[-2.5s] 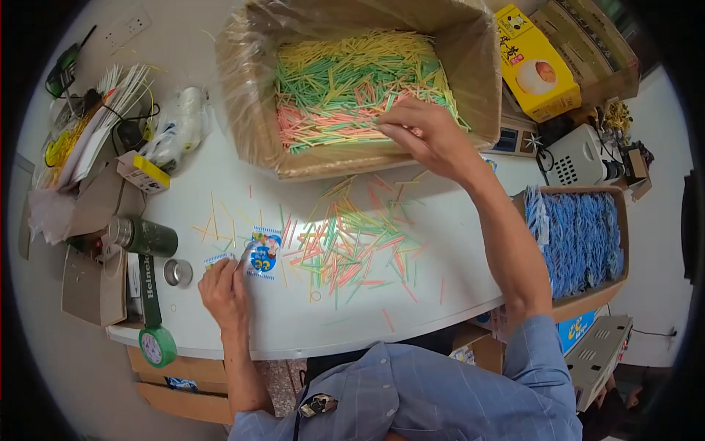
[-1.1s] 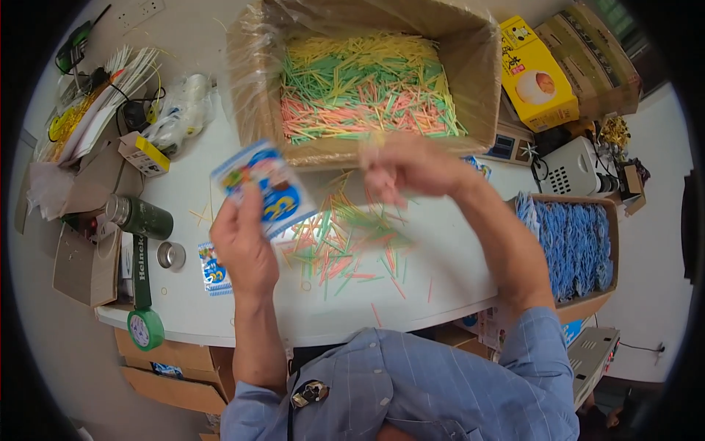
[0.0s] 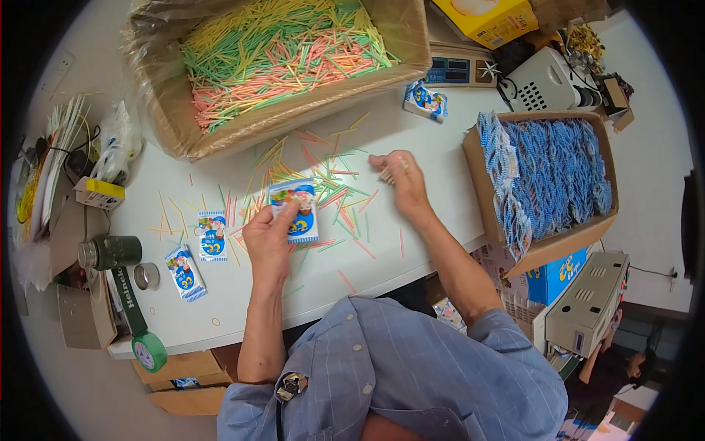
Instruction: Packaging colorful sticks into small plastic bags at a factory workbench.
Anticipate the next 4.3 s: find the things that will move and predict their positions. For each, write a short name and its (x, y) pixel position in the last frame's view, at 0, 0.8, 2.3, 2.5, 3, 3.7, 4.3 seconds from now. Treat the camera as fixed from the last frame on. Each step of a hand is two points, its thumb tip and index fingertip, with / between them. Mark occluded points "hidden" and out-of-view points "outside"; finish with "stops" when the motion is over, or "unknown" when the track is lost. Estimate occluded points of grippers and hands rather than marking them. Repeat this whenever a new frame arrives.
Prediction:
blue and white printed bag: (293, 211) (318, 228) (336, 244) (335, 244) (334, 239) (369, 211) (415, 205)
bunch of colorful sticks: (391, 172) (351, 193) (350, 210) (349, 211) hidden hidden hidden
left hand: (292, 202)/(296, 203) (309, 224)/(314, 225) (331, 235)/(339, 238) (331, 236)/(339, 238) (334, 232)/(338, 223) (278, 232)/(275, 229) (220, 237)/(201, 238)
right hand: (389, 160)/(384, 163) (370, 163)/(352, 172) (359, 194)/(344, 197) (358, 196)/(343, 199) (342, 203)/(322, 201) (373, 198)/(368, 189) (414, 182)/(421, 162)

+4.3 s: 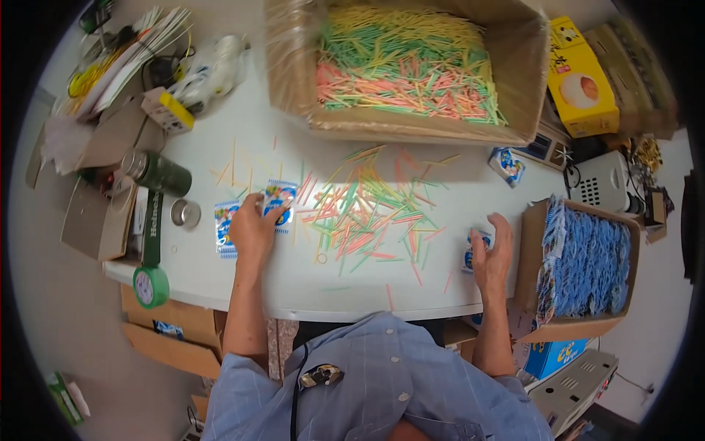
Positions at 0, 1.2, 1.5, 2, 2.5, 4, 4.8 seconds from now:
blue and white printed bag: (280, 205) (290, 225) (291, 226) (289, 226) (290, 226) (290, 225) (403, 212)
bunch of colorful sticks: hidden hidden hidden hidden (487, 92) (491, 82) (394, 260)
left hand: (282, 208)/(261, 200) (282, 228)/(286, 227) (283, 228)/(286, 227) (282, 229)/(287, 230) (283, 228)/(287, 230) (284, 228)/(288, 227) (389, 205)/(392, 208)
right hand: (481, 231)/(493, 216) (463, 48)/(460, 38) (453, 61)/(450, 48) (481, 99)/(479, 93) (487, 102)/(481, 89) (491, 90)/(494, 86) (391, 238)/(386, 257)

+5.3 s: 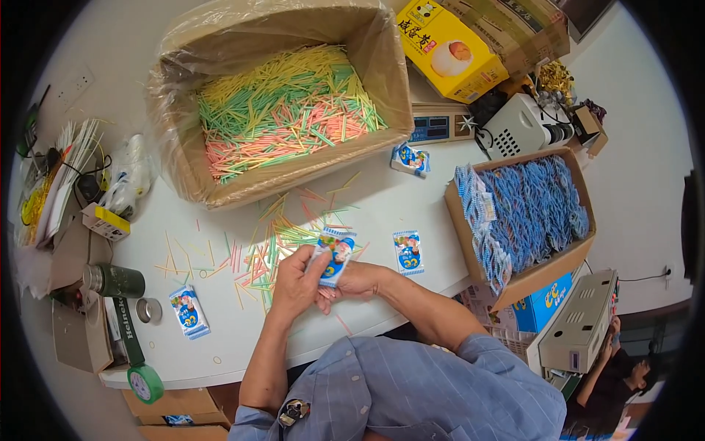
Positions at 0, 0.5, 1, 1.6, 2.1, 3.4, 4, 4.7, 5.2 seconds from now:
blue and white printed bag: (333, 257) (263, 254) (297, 264) (313, 281) (329, 291) (325, 288) (327, 281) (419, 246) (410, 252)
bunch of colorful sticks: (328, 291) (383, 219) (376, 229) (343, 240) (342, 243) (318, 264) hidden hidden hidden
left hand: (326, 255)/(329, 259) (253, 252)/(258, 244) (292, 256)/(297, 255) (310, 276)/(317, 279) (319, 286)/(328, 290) (321, 280)/(324, 273) (331, 292)/(322, 275) (183, 311)/(166, 317) (178, 308)/(181, 315)
right hand: (311, 280)/(316, 296) (374, 220)/(371, 218) (379, 216)/(372, 217) (357, 218)/(344, 220) (355, 220)/(343, 224) (326, 253)/(304, 258) (338, 291)/(332, 270) (421, 247)/(429, 238) (391, 153)/(393, 146)

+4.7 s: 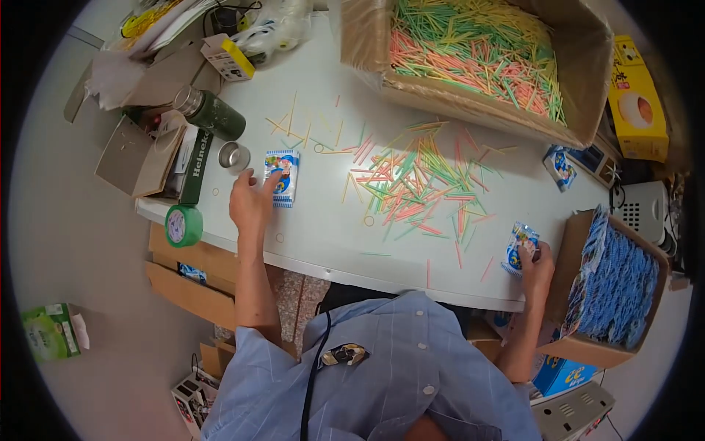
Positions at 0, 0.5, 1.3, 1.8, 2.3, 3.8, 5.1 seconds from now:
bunch of colorful sticks: hidden hidden hidden hidden (554, 86) (432, 200) (499, 187)
left hand: (270, 175)/(247, 173) (265, 171)/(263, 179) (264, 174)/(260, 176) (266, 174)/(262, 175) (251, 178)/(246, 176) (437, 166)/(446, 184) (277, 171)/(269, 176)
right hand: (523, 250)/(533, 247) (566, 152)/(569, 147) (546, 105)/(546, 107) (542, 98)/(548, 102) (550, 81)/(549, 95) (425, 196)/(414, 205) (506, 183)/(499, 182)

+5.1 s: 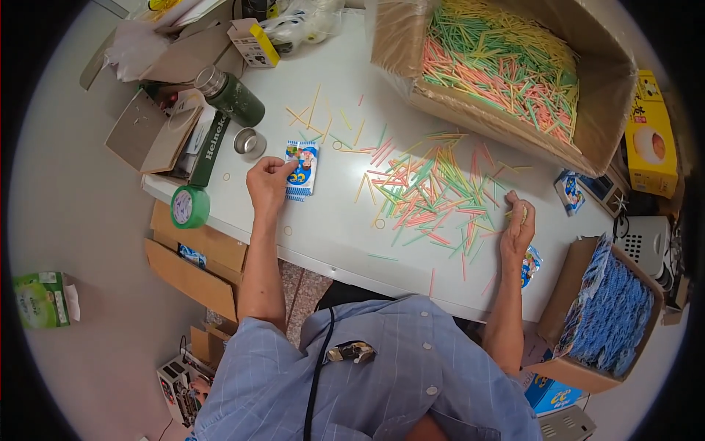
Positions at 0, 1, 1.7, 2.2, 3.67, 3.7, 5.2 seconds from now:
blue and white printed bag: (301, 168) (407, 199) (439, 243) (435, 244) (434, 243) (434, 244) (526, 267)
blue and white printed bag: hidden (306, 171) (306, 171) (306, 171) (306, 171) (306, 171) (288, 171)
bunch of colorful sticks: (512, 206) (511, 219) (485, 218) (471, 222) (472, 215) (470, 216) hidden
left hand: (295, 162)/(286, 167) (401, 194)/(403, 198) (432, 238)/(432, 236) (432, 235)/(435, 232) (436, 231)/(441, 227) (436, 231)/(442, 227) (286, 161)/(266, 161)
right hand: (519, 203)/(513, 201) (532, 205)/(519, 197) (512, 200)/(491, 197) (486, 203)/(470, 204) (505, 205)/(481, 195) (501, 206)/(477, 195) (538, 259)/(545, 252)

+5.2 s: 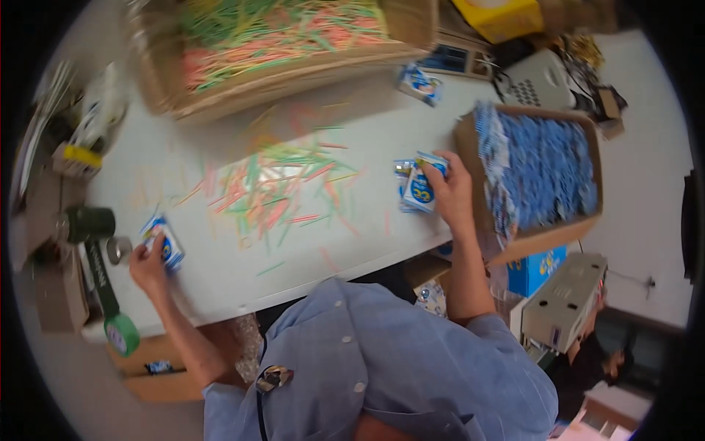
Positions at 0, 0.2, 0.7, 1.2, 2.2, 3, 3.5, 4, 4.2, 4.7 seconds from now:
blue and white printed bag: (424, 183) (428, 189) (409, 185) stops
blue and white printed bag: (163, 243) (165, 235) (160, 239) (151, 237) (156, 237) (140, 240) (105, 234) (294, 183) (231, 165) (165, 199)
bunch of colorful sticks: hidden hidden hidden hidden hidden (368, 23) (319, 46) (344, 88) (351, 102) (366, 131)
left hand: (159, 234)/(147, 244) (155, 231)/(154, 240) (145, 240)/(149, 243) (142, 242)/(152, 238) (147, 245)/(144, 239) (133, 253)/(137, 254) (101, 241)/(107, 216) (287, 164)/(298, 174) (227, 164)/(239, 171) (160, 197)/(158, 195)
right hand: (428, 169)/(433, 158) (429, 173)/(434, 164) (417, 168)/(428, 151) (389, 22)/(388, 16) (396, 34)/(393, 32) (380, 27)/(384, 22) (317, 44)/(317, 68) (276, 196)/(267, 218) (294, 174)/(298, 186) (356, 125)/(346, 143)

